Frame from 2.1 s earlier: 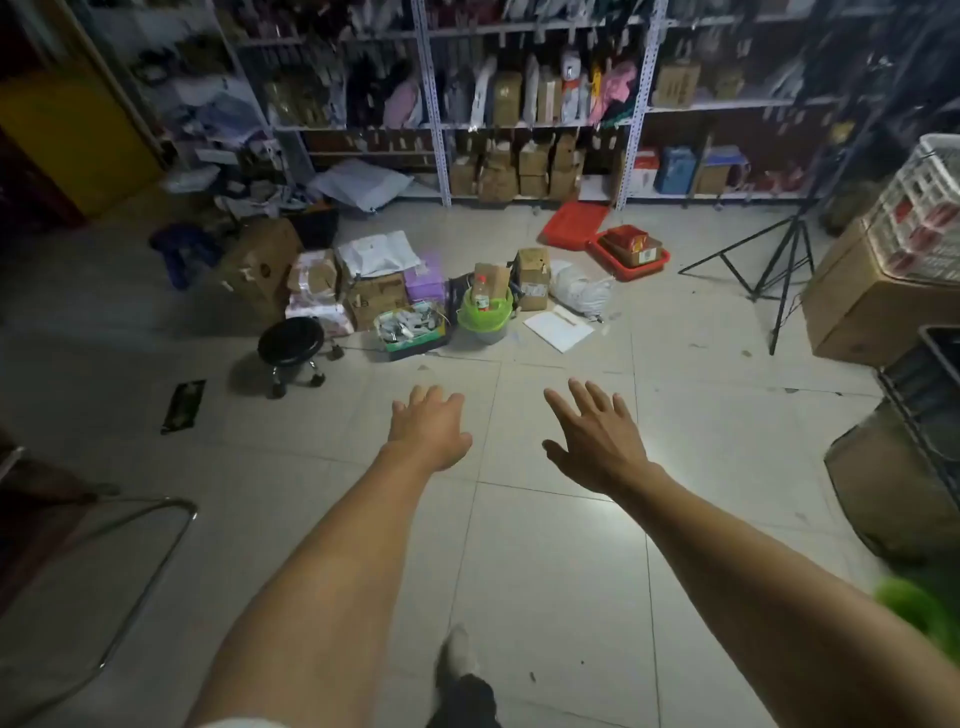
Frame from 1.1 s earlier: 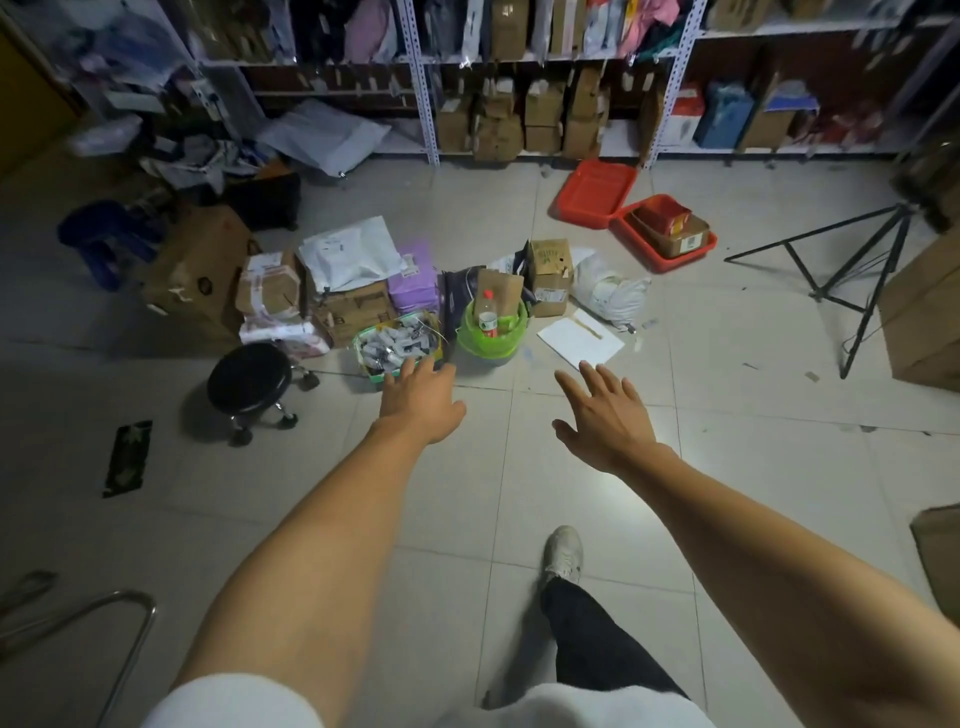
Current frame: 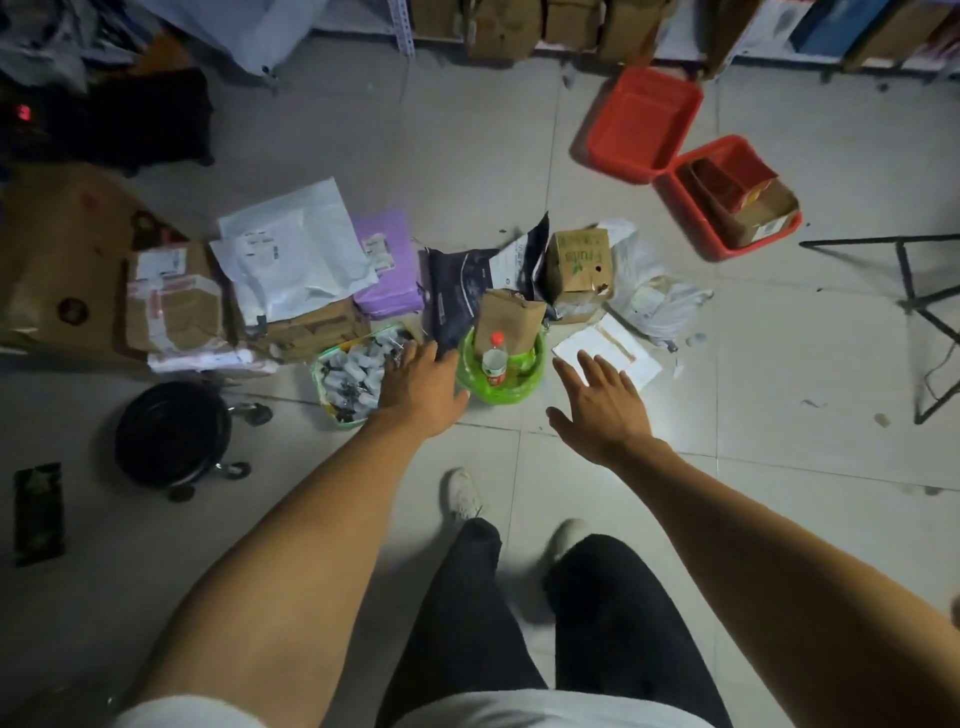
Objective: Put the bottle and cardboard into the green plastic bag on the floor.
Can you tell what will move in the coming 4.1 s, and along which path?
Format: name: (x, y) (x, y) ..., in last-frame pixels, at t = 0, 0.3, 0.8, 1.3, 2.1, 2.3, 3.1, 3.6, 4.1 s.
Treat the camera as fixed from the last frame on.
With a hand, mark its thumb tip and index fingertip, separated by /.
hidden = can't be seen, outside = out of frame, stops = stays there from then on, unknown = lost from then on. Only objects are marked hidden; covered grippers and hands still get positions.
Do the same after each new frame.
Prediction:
left hand: (464, 390)/(451, 356) (478, 358)/(466, 336) (491, 349)/(478, 333) (497, 349)/(490, 338) (496, 351)/(484, 337) (495, 348)/(483, 342) (495, 340)/(487, 333) (490, 333)/(485, 325) (472, 331)/(473, 337)
right hand: (547, 407)/(560, 353) (535, 368)/(543, 331) (525, 334)/(531, 305) (527, 328)/(526, 304) (519, 342)/(523, 311) (525, 338)/(523, 311) (512, 335)/(524, 307) (518, 331)/(524, 303) (534, 338)/(539, 316)

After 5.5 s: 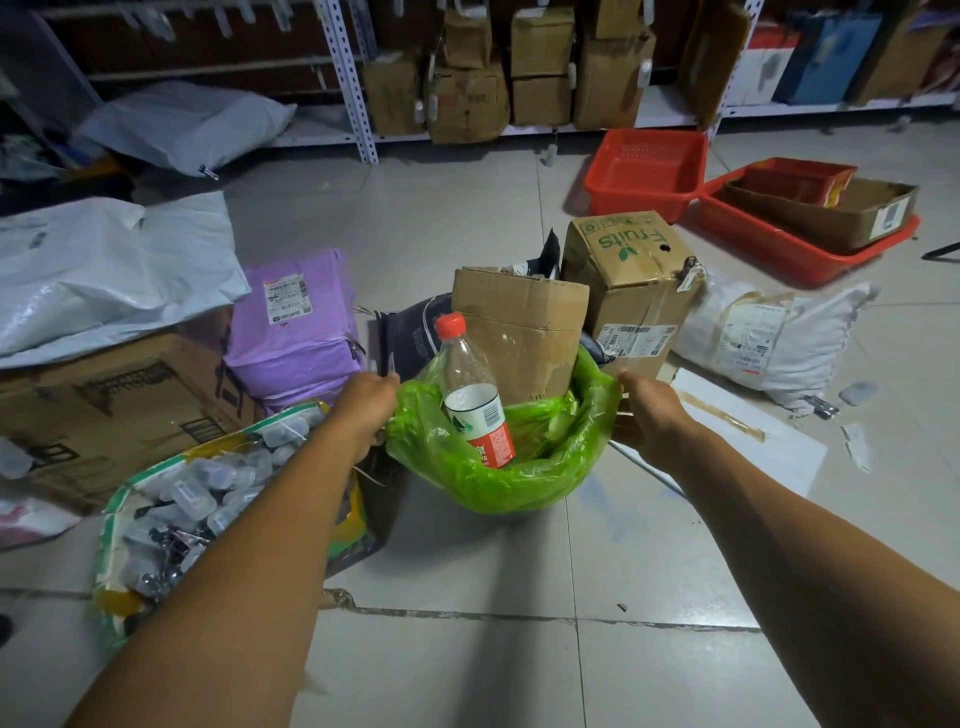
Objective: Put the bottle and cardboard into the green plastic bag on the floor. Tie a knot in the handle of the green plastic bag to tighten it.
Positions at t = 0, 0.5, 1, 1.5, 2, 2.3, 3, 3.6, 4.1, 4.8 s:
green plastic bag: (504, 453) (506, 454) (512, 433) (510, 422) (520, 408) (520, 393) (516, 402) (503, 346) (513, 332) (513, 271)
left hand: (403, 373)/(407, 394) (428, 394)/(419, 416) (416, 349)/(421, 356) (406, 345)/(400, 349) (405, 283)/(409, 295) (393, 256)/(400, 268) (432, 348)/(419, 354) (384, 237)/(383, 240) (408, 229)/(405, 243) (437, 137)/(447, 97)
right hand: (606, 381)/(596, 378) (607, 405)/(598, 399) (609, 375)/(608, 367) (587, 343)/(595, 352) (593, 293)/(589, 304) (607, 272)/(596, 285) (599, 330)/(598, 339) (607, 239)/(610, 241) (617, 288)/(631, 300) (623, 121)/(611, 114)

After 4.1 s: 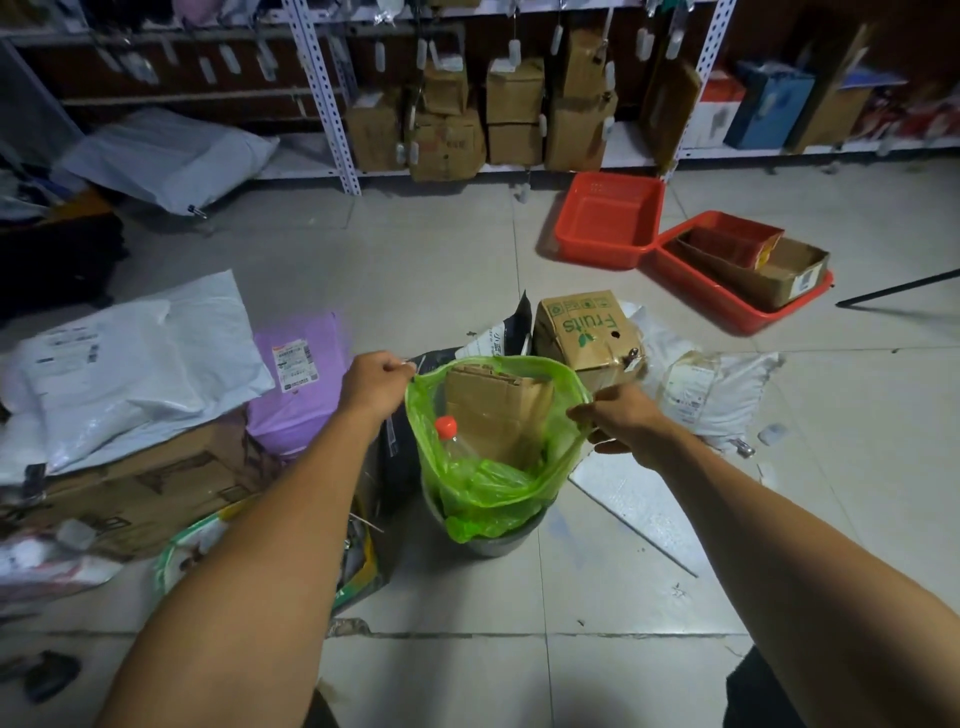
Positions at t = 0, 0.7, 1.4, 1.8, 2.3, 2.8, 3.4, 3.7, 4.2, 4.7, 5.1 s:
left hand: (413, 363)/(411, 376) (436, 314)/(442, 279) (476, 333)/(467, 288) (541, 342)/(532, 350) (508, 327)/(513, 338) (494, 329)/(502, 345) (475, 354)/(477, 363) (478, 350)/(474, 356) (459, 368)/(473, 370) (500, 378)/(487, 373) (490, 348)/(486, 349)
right hand: (570, 412)/(580, 421) (571, 307)/(561, 314) (524, 271)/(528, 267) (510, 285)/(513, 277) (516, 335)/(512, 325) (529, 328)/(527, 337) (483, 365)/(498, 370) (478, 373)/(486, 369) (500, 370)/(493, 389) (501, 361)/(492, 376) (494, 352)/(487, 367)

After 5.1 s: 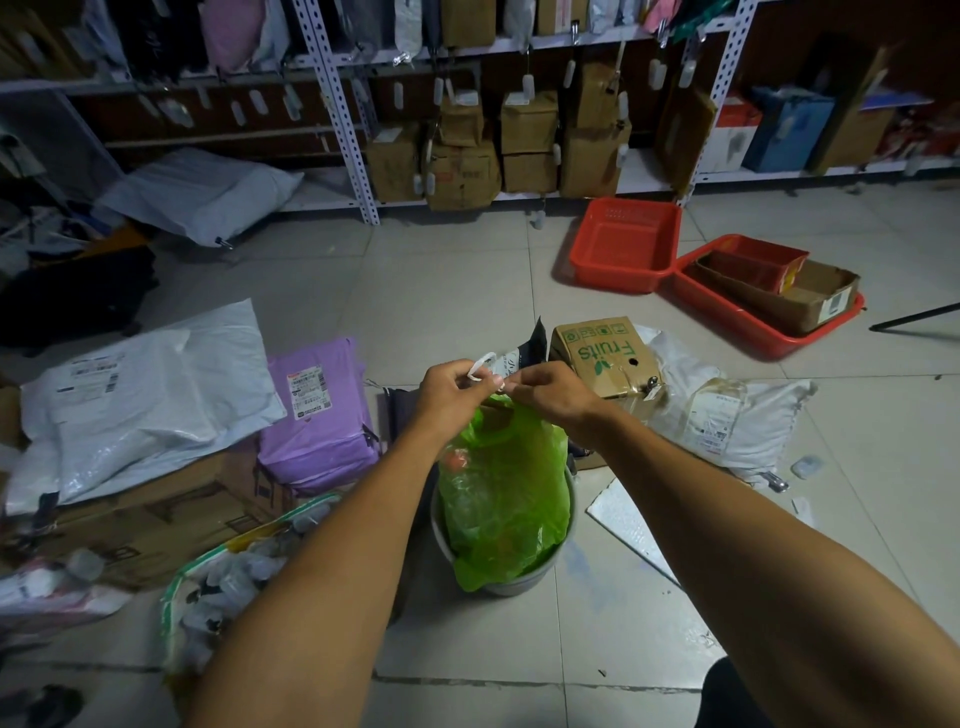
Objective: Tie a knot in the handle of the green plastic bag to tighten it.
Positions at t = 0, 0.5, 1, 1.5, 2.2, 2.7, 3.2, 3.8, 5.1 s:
left hand: (500, 378)/(497, 379) (482, 384)/(483, 392) (432, 387)/(432, 390) (417, 407)/(419, 408) (449, 356)/(451, 363) (487, 388)/(476, 398) (494, 391)/(497, 391) (490, 384)/(491, 388) (505, 396)/(502, 388)
right hand: (504, 382)/(497, 398) (520, 403)/(521, 404) (566, 407)/(558, 413) (592, 416)/(585, 428) (559, 379)/(556, 373) (573, 395)/(595, 385) (539, 384)/(542, 417) (522, 394)/(518, 406) (511, 382)/(506, 387)

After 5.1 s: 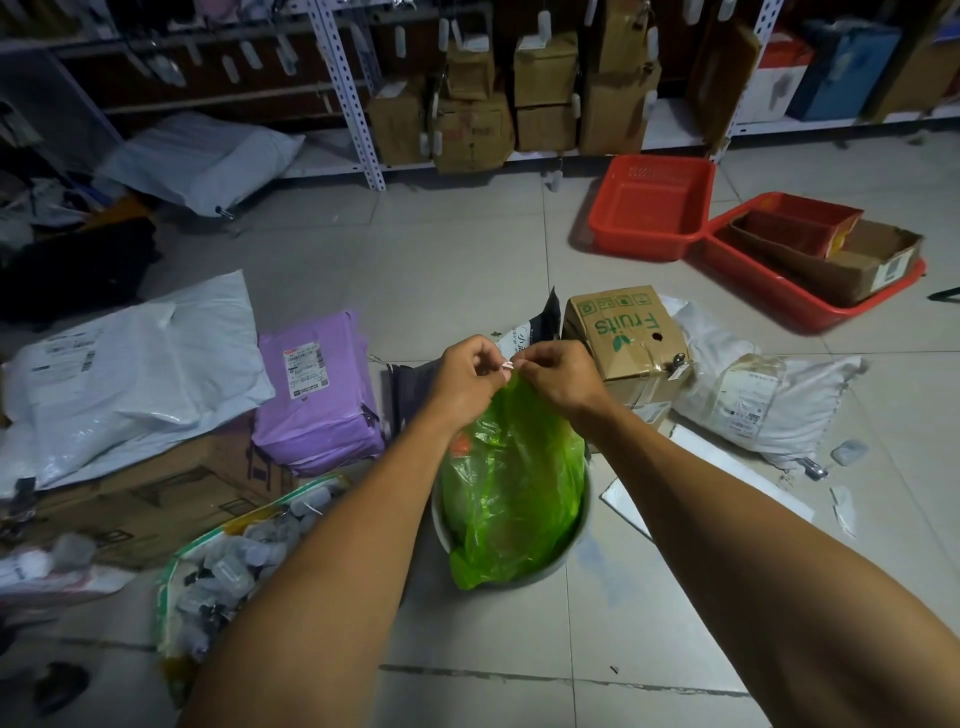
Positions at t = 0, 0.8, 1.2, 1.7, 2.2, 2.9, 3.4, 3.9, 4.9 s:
green plastic bag: (513, 480) (515, 479) (516, 479) (516, 481) (513, 480) (514, 483) (514, 483) (515, 488) (491, 473)
clear plastic bottle with red cap: (466, 465) (466, 465) (466, 465) (466, 465) (466, 465) (466, 465) (466, 465) (476, 480) (446, 489)
left hand: (509, 377)/(505, 368) (509, 375)/(514, 366) (520, 369)/(516, 371) (489, 372)/(485, 391) (478, 386)/(466, 400) (442, 473)/(454, 467) (437, 486)/(457, 454) (441, 487)/(452, 451) (429, 459)/(430, 466)
right hand: (515, 361)/(510, 367) (520, 369)/(513, 375) (532, 369)/(523, 374) (555, 377)/(550, 382) (563, 384)/(554, 393) (523, 399)/(513, 381) (515, 417)/(513, 380) (528, 416)/(515, 386) (489, 395)/(475, 371)

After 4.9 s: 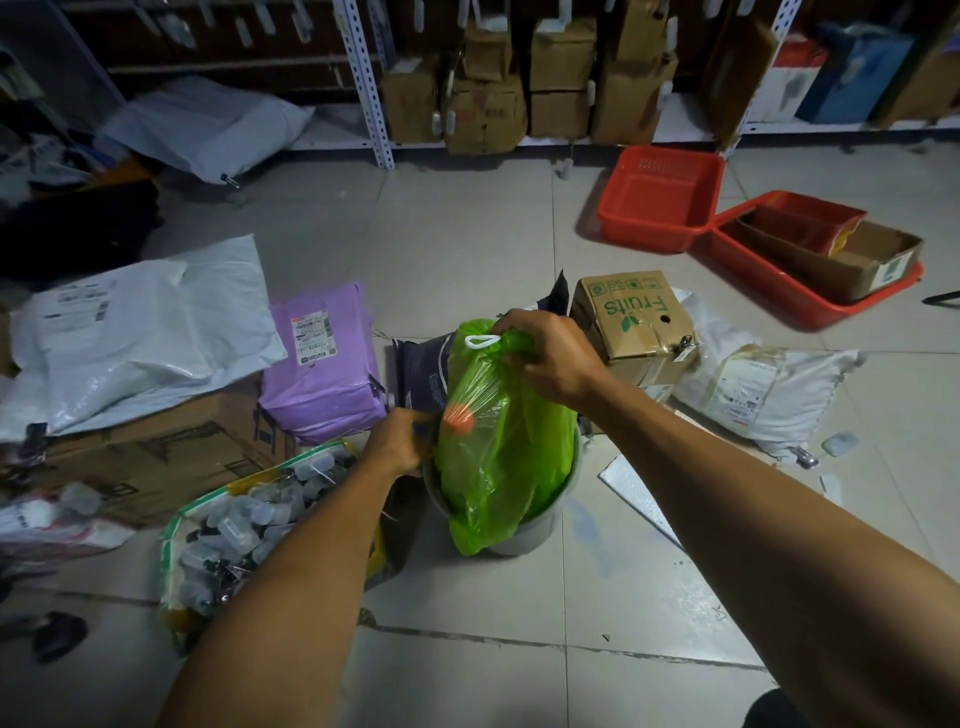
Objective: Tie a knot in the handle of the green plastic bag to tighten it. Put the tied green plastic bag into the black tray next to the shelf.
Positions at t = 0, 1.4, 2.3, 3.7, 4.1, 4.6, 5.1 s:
green plastic bag: (506, 435) (506, 427) (520, 401) hidden hidden hidden hidden
clear plastic bottle with red cap: (463, 446) (474, 442) (486, 428) hidden hidden hidden hidden
left hand: (440, 424)/(442, 431) (428, 451)/(435, 440) (401, 381)/(401, 371) unknown
right hand: (507, 360)/(494, 335) (516, 329)/(504, 310) (543, 284)/(531, 259) unknown

